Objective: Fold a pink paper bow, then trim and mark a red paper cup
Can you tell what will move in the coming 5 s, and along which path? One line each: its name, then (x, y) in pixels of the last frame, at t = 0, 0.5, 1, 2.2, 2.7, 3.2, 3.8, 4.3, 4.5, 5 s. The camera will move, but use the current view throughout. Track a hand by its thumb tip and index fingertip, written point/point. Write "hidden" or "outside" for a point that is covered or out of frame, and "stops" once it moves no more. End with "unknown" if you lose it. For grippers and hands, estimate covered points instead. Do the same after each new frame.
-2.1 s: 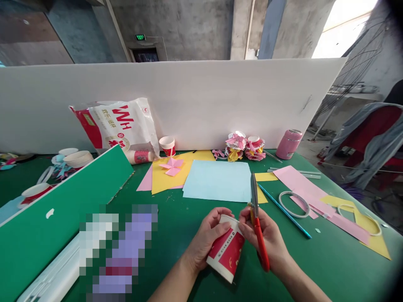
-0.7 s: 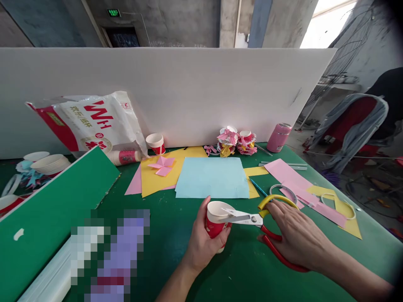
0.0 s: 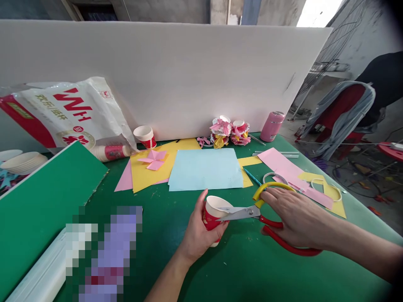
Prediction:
red paper cup: (215, 216) (218, 228) (219, 228) (219, 229) (226, 229) (223, 231) (223, 232) (221, 243) (219, 246) (217, 248)
red and yellow scissors: (258, 213) (257, 214) (252, 212) (236, 192) (227, 202) (222, 197) (236, 188) (251, 217) (252, 217) (254, 220)
left hand: (229, 220)/(208, 191) (226, 223)/(211, 195) (223, 220)/(210, 196) (226, 216)/(212, 198) (226, 220)/(228, 224) (224, 221)/(229, 222) (212, 215)/(214, 221) (212, 218)/(216, 224) (214, 221)/(216, 228) (211, 220)/(211, 228)
right hand: (264, 227)/(259, 204) (261, 229)/(260, 208) (258, 225)/(256, 208) (225, 211)/(231, 204) (226, 215)/(237, 211) (218, 218)/(226, 210) (229, 203)/(237, 200) (252, 232)/(252, 211) (254, 234)/(253, 210) (257, 235)/(252, 211)

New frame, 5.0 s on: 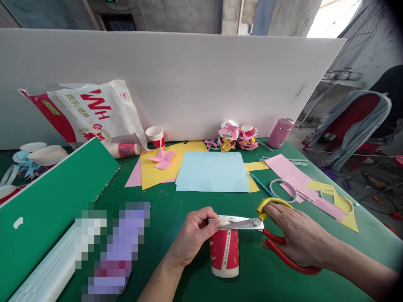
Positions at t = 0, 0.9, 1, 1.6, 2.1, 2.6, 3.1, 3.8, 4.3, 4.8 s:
red paper cup: (225, 248) (231, 248) (225, 239) (217, 229) (220, 233) (220, 233) (220, 230) (223, 236) (221, 233) (221, 239)
red and yellow scissors: (261, 225) (263, 221) (263, 217) (257, 214) (255, 216) (258, 219) (261, 223) (259, 227) (259, 226) (263, 233)
left hand: (219, 221)/(219, 228) (216, 219)/(217, 216) (216, 215)/(215, 199) (224, 221)/(209, 197) (227, 226)/(212, 197) (228, 227)/(213, 196) (230, 233)/(213, 195) (233, 239)/(218, 200) (235, 236)/(217, 198) (228, 245)/(223, 205)
right hand: (264, 240)/(259, 215) (264, 232)/(265, 215) (263, 228)/(266, 213) (258, 225)/(261, 212) (254, 231)/(258, 211) (259, 230)/(261, 216) (261, 235)/(264, 219) (260, 242)/(260, 219) (258, 241)/(261, 222) (261, 247)/(263, 227)

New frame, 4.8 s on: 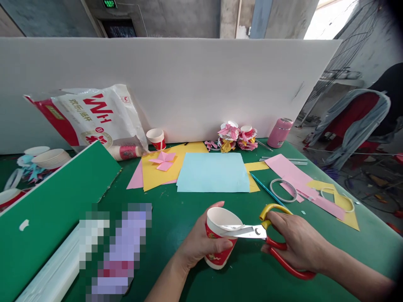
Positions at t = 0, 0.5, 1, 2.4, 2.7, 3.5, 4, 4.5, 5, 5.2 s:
red paper cup: (222, 238) (224, 234) (222, 232) (221, 232) (223, 237) (222, 232) (221, 224) (221, 230) (222, 229) (222, 225)
thin white cup rim strip: hidden hidden (240, 218) (242, 214) (246, 217) (243, 212) (239, 208) (244, 209) (242, 207) (240, 207)
left hand: (229, 244)/(223, 205) (236, 242)/(220, 200) (235, 235)/(218, 200) (234, 237)/(215, 198) (236, 246)/(223, 204) (239, 239)/(219, 200) (237, 234)/(215, 197) (236, 239)/(217, 198) (237, 237)/(216, 199) (235, 235)/(214, 198)

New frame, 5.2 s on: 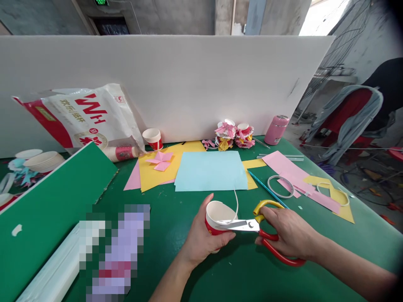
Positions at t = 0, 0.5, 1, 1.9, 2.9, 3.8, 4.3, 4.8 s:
thin white cup rim strip: (237, 205) (243, 206) (241, 207) (239, 205) (236, 199) (232, 197) (237, 199) (233, 195)
left hand: (233, 233)/(212, 196) (234, 238)/(218, 198) (237, 236)/(217, 197) (237, 238)/(215, 196) (232, 243)/(216, 198) (235, 239)/(213, 196) (233, 234)/(210, 193) (234, 232)/(208, 192)

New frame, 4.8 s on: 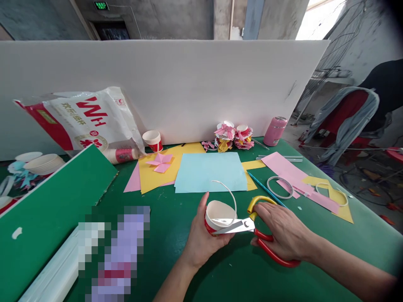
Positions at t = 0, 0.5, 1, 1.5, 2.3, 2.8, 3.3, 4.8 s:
red paper cup: (219, 220) (220, 220) (220, 233) (220, 229) (220, 226) (221, 221) (222, 229) (223, 224)
thin white cup rim strip: (233, 196) (232, 196) (232, 199) (234, 197) (229, 196) (228, 190) (225, 191) (220, 193)
left hand: (233, 233)/(208, 194) (233, 233)/(208, 194) (231, 237)/(217, 199) (235, 236)/(214, 198) (235, 237)/(215, 199) (236, 230)/(210, 195) (234, 247)/(216, 199) (240, 241)/(213, 194)
right hand: (252, 240)/(252, 217) (254, 243)/(255, 222) (259, 242)/(258, 223) (254, 243)/(252, 217) (256, 243)/(256, 224) (252, 241)/(251, 219) (257, 246)/(257, 226) (252, 245)/(251, 224)

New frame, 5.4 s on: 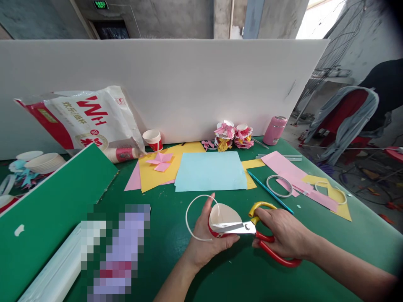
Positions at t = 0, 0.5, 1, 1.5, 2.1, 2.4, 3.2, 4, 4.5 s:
red paper cup: (224, 222) (223, 221) (211, 218) (181, 206) (186, 207) (206, 215) (229, 224) (223, 218) (227, 221)
red and yellow scissors: (253, 227) (254, 226) (303, 189) (216, 180) (320, 150) (350, 169) (253, 205) (258, 207) hidden
left hand: (238, 236)/(212, 196) (237, 234)/(212, 195) (226, 220)/(210, 195) (180, 196)/(175, 191) (188, 198)/(178, 189) (210, 209)/(200, 192) (234, 232)/(223, 202) (232, 225)/(210, 198) (236, 231)/(212, 200)
right hand: (253, 242)/(253, 223) (252, 241)/(257, 226) (296, 178)/(288, 191) (214, 192)/(220, 188) (315, 161)/(321, 161) (328, 175)/(341, 178) (243, 216)/(246, 215) (243, 214)/(246, 212) unknown

